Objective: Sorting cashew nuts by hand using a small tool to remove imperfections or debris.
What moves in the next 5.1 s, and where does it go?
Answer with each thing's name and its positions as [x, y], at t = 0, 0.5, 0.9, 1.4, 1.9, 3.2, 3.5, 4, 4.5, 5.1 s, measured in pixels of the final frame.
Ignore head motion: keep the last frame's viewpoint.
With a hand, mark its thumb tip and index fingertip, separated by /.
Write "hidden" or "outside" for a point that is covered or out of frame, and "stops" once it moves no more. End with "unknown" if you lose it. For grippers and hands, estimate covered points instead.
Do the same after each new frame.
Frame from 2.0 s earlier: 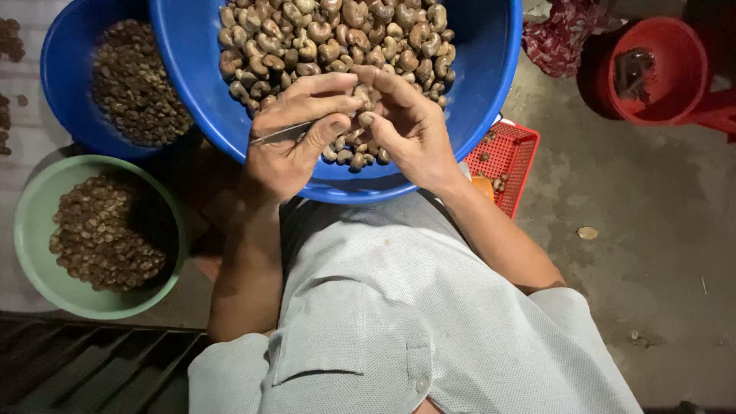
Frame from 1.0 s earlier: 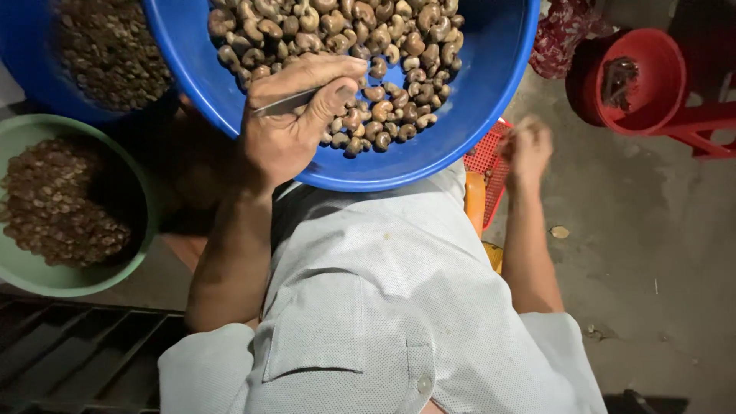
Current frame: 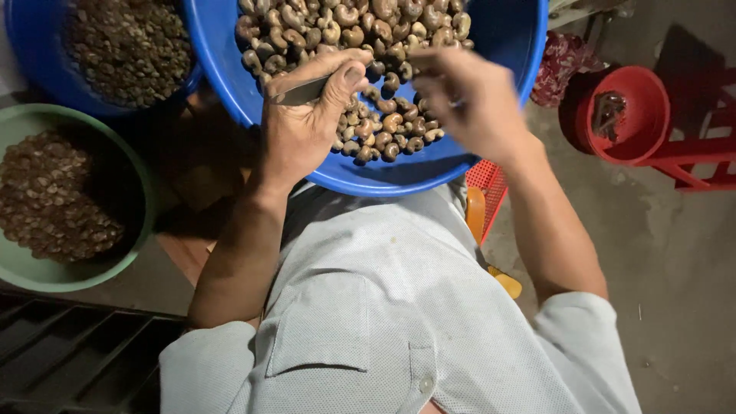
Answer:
small metal knife: [311, 91] [300, 88] [311, 98] [316, 107] [325, 105] [316, 107] [322, 109] [335, 117] [364, 126] [334, 132]
cashew nut: hidden hidden [386, 82] [396, 94] [397, 98] [390, 90] [392, 92] [404, 95] [419, 96] [399, 101]
left hand: [356, 69]/[369, 54] [341, 64]/[357, 53] [363, 81]/[378, 67] [373, 99]/[388, 81] [377, 99]/[386, 87] [368, 96]/[386, 85] [377, 99]/[387, 85] [389, 110]/[399, 95] [410, 115]/[419, 102] [381, 114]/[396, 98]
right hand: [428, 80]/[413, 57] [351, 106]/[373, 105] [387, 92]/[378, 68] [390, 113]/[395, 84] [387, 110]/[395, 78] [382, 110]/[379, 81] [387, 105]/[370, 95] [390, 107]/[372, 98] [399, 109]/[387, 104] [394, 118]/[384, 110]

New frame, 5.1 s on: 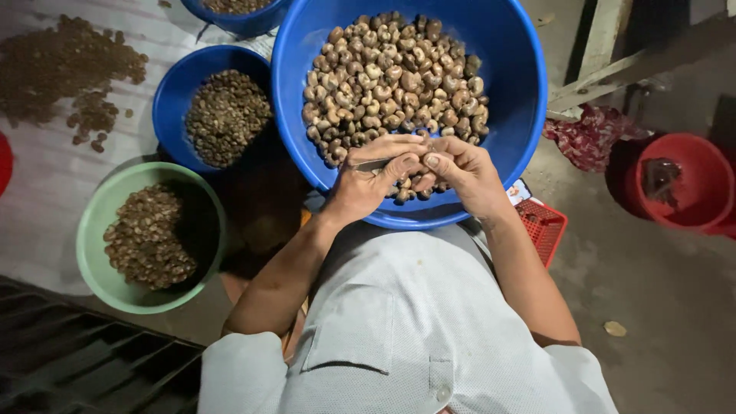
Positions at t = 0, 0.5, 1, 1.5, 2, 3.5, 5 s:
small metal knife: [375, 164] [374, 156] [370, 157] [371, 150] [364, 147] [371, 152] [379, 166]
cashew nut: hidden hidden hidden hidden hidden [417, 153] [431, 145]
left hand: [411, 151]/[423, 140] [408, 140]/[416, 132] [403, 139]/[411, 138] [402, 131]/[414, 125] [396, 127]/[412, 123] [405, 146]/[418, 139] [418, 156]/[428, 140]
right hand: [426, 160]/[418, 155] [518, 129]/[519, 121] [514, 224]/[519, 233] [563, 112]/[567, 99] [422, 123]/[419, 101] [412, 163]/[420, 141] [424, 157]/[419, 150]

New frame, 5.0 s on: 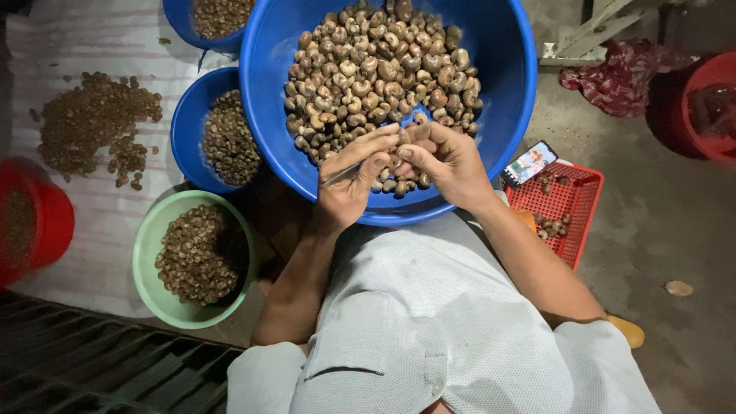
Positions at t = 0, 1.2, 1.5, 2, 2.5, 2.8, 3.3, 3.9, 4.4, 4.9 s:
small metal knife: [347, 173] [348, 172] [343, 168] [348, 171] [328, 166] [325, 168] [330, 171] stops
cashew nut: hidden hidden hidden hidden hidden hidden [396, 114] [388, 136] [390, 138] hidden
left hand: [384, 155]/[394, 136] [383, 153]/[391, 136] [380, 148]/[391, 138] [383, 154]/[392, 144] [349, 144]/[361, 124] [346, 147]/[358, 126] [355, 149]/[368, 127] [370, 152]/[377, 131] [367, 150]/[376, 131] [364, 149]/[378, 137]
right hand: [403, 150]/[398, 143] [431, 138]/[432, 124] [581, 125]/[583, 128] [565, 184]/[574, 180] [402, 111]/[405, 101] [402, 102]/[397, 94] [403, 122]/[399, 100] [393, 148]/[395, 124] [393, 155]/[393, 123] [517, 114]/[524, 95]

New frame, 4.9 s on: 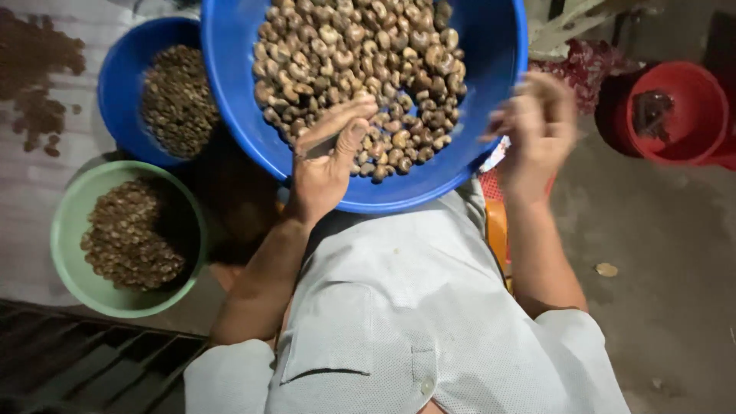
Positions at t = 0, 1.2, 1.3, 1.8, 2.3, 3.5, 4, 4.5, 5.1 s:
large blue basin of cashews: [365, 61] [357, 68] [358, 71] [374, 62] [363, 77] [371, 100] [356, 60] [349, 51] [342, 18]
small metal knife: [325, 147] [310, 139] [273, 129] [226, 128] [196, 127] hidden [160, 95] [155, 93] hidden
orange plastic chair: [496, 230] [496, 230] [496, 230] [496, 230] [496, 230] [496, 230] [496, 230] [496, 230] [600, 336]
left hand: [361, 124]/[374, 111] [346, 114]/[366, 109] [300, 109]/[319, 117] [168, 84]/[198, 87] [219, 118]/[215, 123] unknown
right hand: [517, 100]/[526, 80] [477, 109]/[470, 99] [477, 115]/[475, 98] [468, 118]/[472, 104] [471, 123]/[475, 110] [498, 76]/[502, 81] [484, 78]/[483, 62] [481, 71]/[493, 43] [594, 245]/[589, 269]

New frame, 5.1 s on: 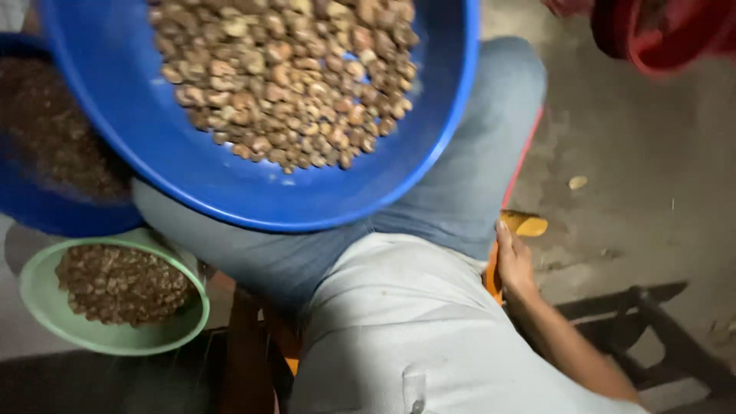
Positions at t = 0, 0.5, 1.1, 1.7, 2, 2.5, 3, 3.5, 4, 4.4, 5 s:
large blue basin of cashews: [265, 58] [265, 58] [265, 58] [265, 58] [272, 70] [266, 89] [200, 93] [233, 103] [234, 65] [229, 85] [230, 81]
small metal knife: hidden hidden hidden hidden [95, 168] [48, 187] hidden hidden hidden outside outside
orange plastic chair: [492, 276] [499, 252] [507, 222] [423, 251] stops
left hand: [245, 277]/[241, 271] [235, 264]/[241, 263] [230, 263]/[240, 256] [88, 261]/[102, 254] [123, 160]/[130, 168] [88, 180]/[87, 167] outside [15, 231]/[10, 207] [13, 201]/[3, 184] [0, 211]/[9, 178] outside/[22, 223]
right hand: [499, 224]/[497, 228] [513, 228]/[515, 233] [499, 157]/[495, 172] [493, 18]/outside [409, 13]/outside outside outside outside unknown

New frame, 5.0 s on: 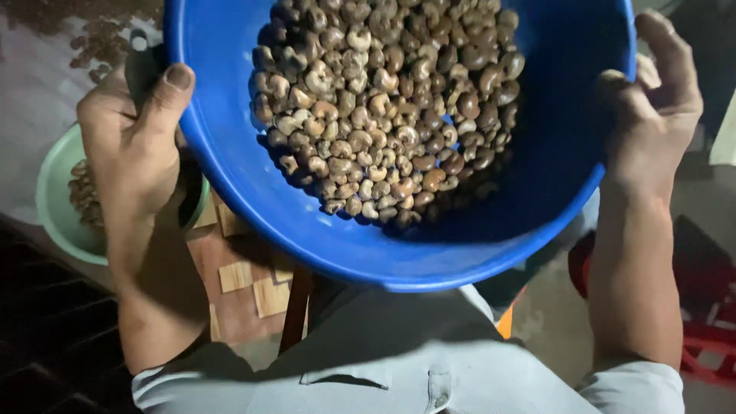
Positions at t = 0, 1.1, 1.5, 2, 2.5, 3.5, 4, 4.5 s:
large blue basin of cashews: [400, 98] [414, 85] stops
small metal knife: [144, 71] [152, 95] outside [290, 148] [424, 231] [387, 230] [389, 236] [386, 228]
cashew nut: hidden hidden hidden [437, 120] [462, 162] [454, 171] [463, 180] [624, 187]
left hand: [183, 66]/[167, 114] [196, 83]/[192, 98] outside [258, 114]/[341, 84] [454, 211]/[477, 191] [435, 210]/[444, 189] [442, 217]/[453, 197] [428, 218]/[438, 190]
right hand: [604, 83]/[639, 20] [608, 75]/outside [415, 97]/[402, 47] [443, 134]/[444, 110] [471, 183]/[475, 152] [460, 189]/[462, 155] [470, 192]/[469, 160] [627, 199]/[637, 176]

